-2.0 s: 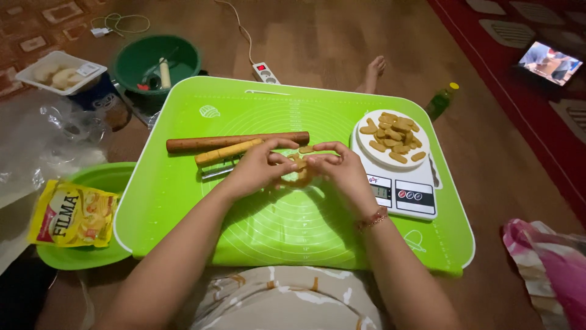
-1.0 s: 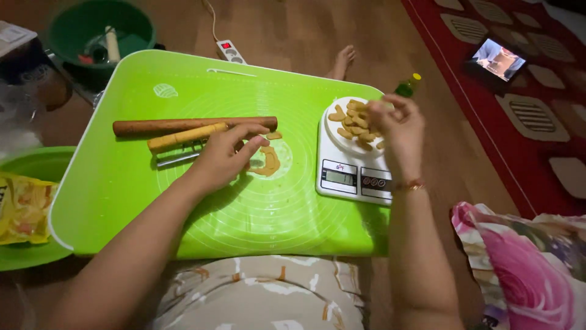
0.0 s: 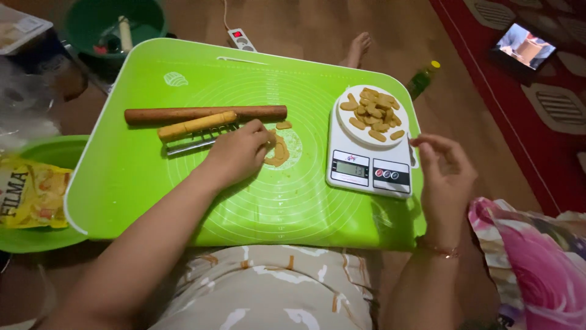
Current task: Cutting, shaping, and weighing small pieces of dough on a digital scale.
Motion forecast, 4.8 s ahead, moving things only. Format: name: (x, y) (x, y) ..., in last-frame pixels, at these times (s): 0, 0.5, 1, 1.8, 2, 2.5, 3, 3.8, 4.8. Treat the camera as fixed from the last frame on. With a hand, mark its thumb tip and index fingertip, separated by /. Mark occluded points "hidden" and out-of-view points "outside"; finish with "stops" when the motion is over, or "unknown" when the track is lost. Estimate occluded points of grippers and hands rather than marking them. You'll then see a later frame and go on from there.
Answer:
flattened tan dough: (278, 151) (278, 151) (278, 151) (278, 151) (278, 151) (278, 151) (278, 151) (275, 158) (270, 165)
small oval dough piece: hidden hidden hidden (281, 154) (280, 153) (370, 94) (378, 100) hidden hidden
left hand: (266, 147)/(272, 144) (265, 151)/(274, 142) (250, 135)/(264, 128) (255, 136)/(264, 129) (257, 137)/(264, 128) (255, 137)/(262, 130) (254, 136)/(261, 129) (271, 140)/(280, 127) (269, 171)/(270, 166)
right hand: (424, 145)/(421, 140) (317, 169)/(313, 161) (283, 160)/(274, 152) (285, 160)/(284, 153) (282, 160)/(280, 150) (370, 96)/(368, 92) (437, 111)/(436, 109) (443, 197)/(437, 197) (434, 199)/(431, 198)

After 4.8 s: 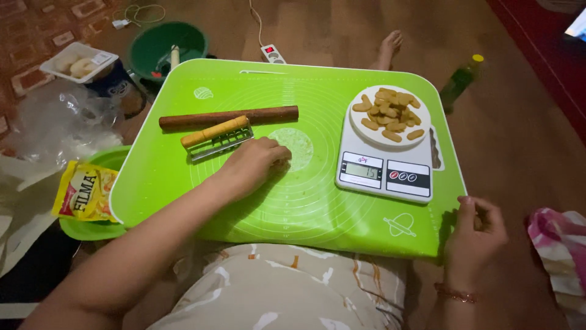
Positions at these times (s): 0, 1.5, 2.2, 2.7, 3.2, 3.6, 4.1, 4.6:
flattened tan dough: (282, 162) hidden (313, 147) (293, 138) (269, 127) hidden hidden hidden
left hand: (282, 168)/(284, 164) (290, 139)/(290, 138) (311, 147)/(311, 144) (321, 161)/(323, 155) (284, 130)/(287, 122) (286, 138)/(299, 114) (333, 126)/(336, 93) (346, 145)/(348, 109)
right hand: (468, 200)/(465, 200) (471, 202)/(467, 204) (466, 204)/(464, 206) (467, 205)/(464, 207) (467, 206)/(465, 206) (466, 208)/(463, 209) (467, 206)/(465, 206) (473, 211)/(474, 209)

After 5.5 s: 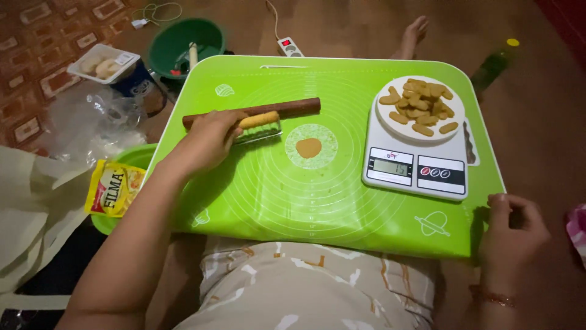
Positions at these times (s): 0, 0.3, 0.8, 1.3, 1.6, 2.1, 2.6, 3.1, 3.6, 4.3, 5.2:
metal dough cutter with wooden handle: (249, 127) (287, 144) (292, 146) (291, 147) (293, 146) (293, 147) (295, 145) (256, 119) (246, 132) (237, 142) (237, 142)
left hand: (242, 131)/(247, 119) (275, 149)/(280, 135) (283, 152)/(288, 136) (282, 156)/(293, 132) (284, 153)/(295, 132) (283, 154)/(297, 132) (283, 154)/(297, 132) (250, 130)/(252, 109) (244, 143)/(244, 111) (278, 152)/(294, 109) (283, 152)/(299, 125)
right hand: (500, 200)/(497, 200) (498, 201)/(495, 203) (498, 201)/(495, 203) (499, 202)/(495, 203) (497, 201)/(495, 202) (494, 198)/(492, 201) (494, 197)/(492, 201) (491, 199)/(491, 200) (375, 177)/(373, 160) (319, 144)/(308, 126) (312, 148)/(317, 142)

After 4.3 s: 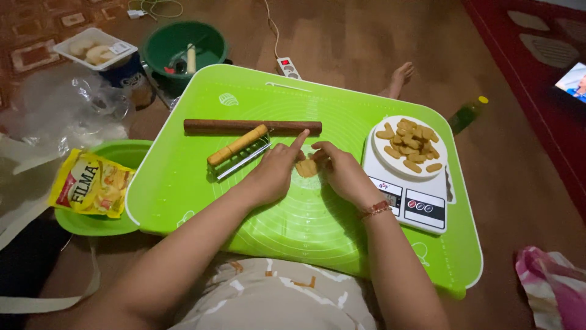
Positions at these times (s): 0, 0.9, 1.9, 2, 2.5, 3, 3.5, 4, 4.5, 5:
small oval dough piece: hidden hidden hidden hidden (312, 155) (311, 155) (315, 152) (324, 150) (310, 165) (313, 170)
left hand: (283, 168)/(305, 130) (289, 169)/(308, 145) (307, 165)/(310, 154) (304, 163)/(306, 154) (298, 152)/(302, 153) (300, 155)/(303, 153) (300, 155)/(307, 147) (303, 159)/(316, 146) (304, 161)/(306, 136) (303, 164)/(311, 144)
right hand: (323, 165)/(315, 148) (315, 168)/(320, 164) (313, 162)/(311, 157) (313, 161)/(311, 156) (313, 167)/(316, 148) (313, 161)/(318, 139) (315, 160)/(325, 135) (321, 158)/(335, 127) (301, 177)/(321, 132) (301, 177)/(315, 136)

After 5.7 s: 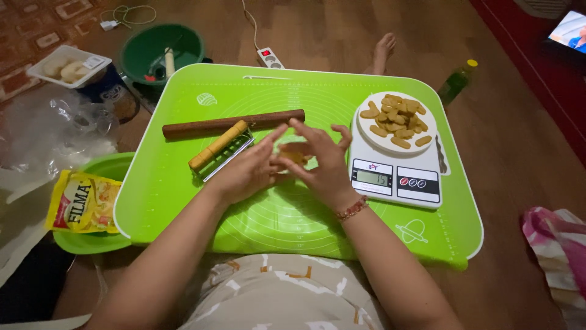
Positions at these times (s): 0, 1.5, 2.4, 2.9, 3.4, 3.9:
small oval dough piece: (292, 156) (285, 141) (289, 146) (411, 105) (409, 109) hidden
left hand: (270, 141)/(287, 127) (247, 124)/(270, 115) (255, 129)/(271, 119) (256, 127)/(272, 119) (247, 126)/(264, 119) (270, 155)/(276, 143)
right hand: (283, 163)/(295, 121) (310, 136)/(313, 133) (294, 153)/(297, 139) (413, 102)/(425, 93) (340, 157)/(349, 145) (316, 151)/(314, 138)

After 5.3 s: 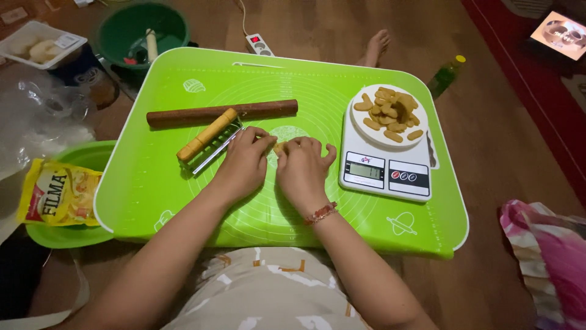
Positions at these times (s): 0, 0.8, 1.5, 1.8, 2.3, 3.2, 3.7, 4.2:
small oval dough piece: hidden hidden hidden hidden hidden (276, 143) (267, 135) hidden
left hand: (262, 155)/(274, 139) (263, 154)/(274, 139) (265, 154)/(275, 140) (265, 155)/(276, 140) (269, 138)/(278, 134) (275, 144)/(276, 137) (264, 134)/(262, 128) (266, 150)/(275, 125)
right hand: (282, 154)/(284, 151) (279, 149)/(282, 140) (276, 155)/(285, 127) (281, 153)/(285, 128) (296, 136)/(294, 124) (300, 129)/(290, 129) (301, 139)/(304, 128) (282, 155)/(285, 143)

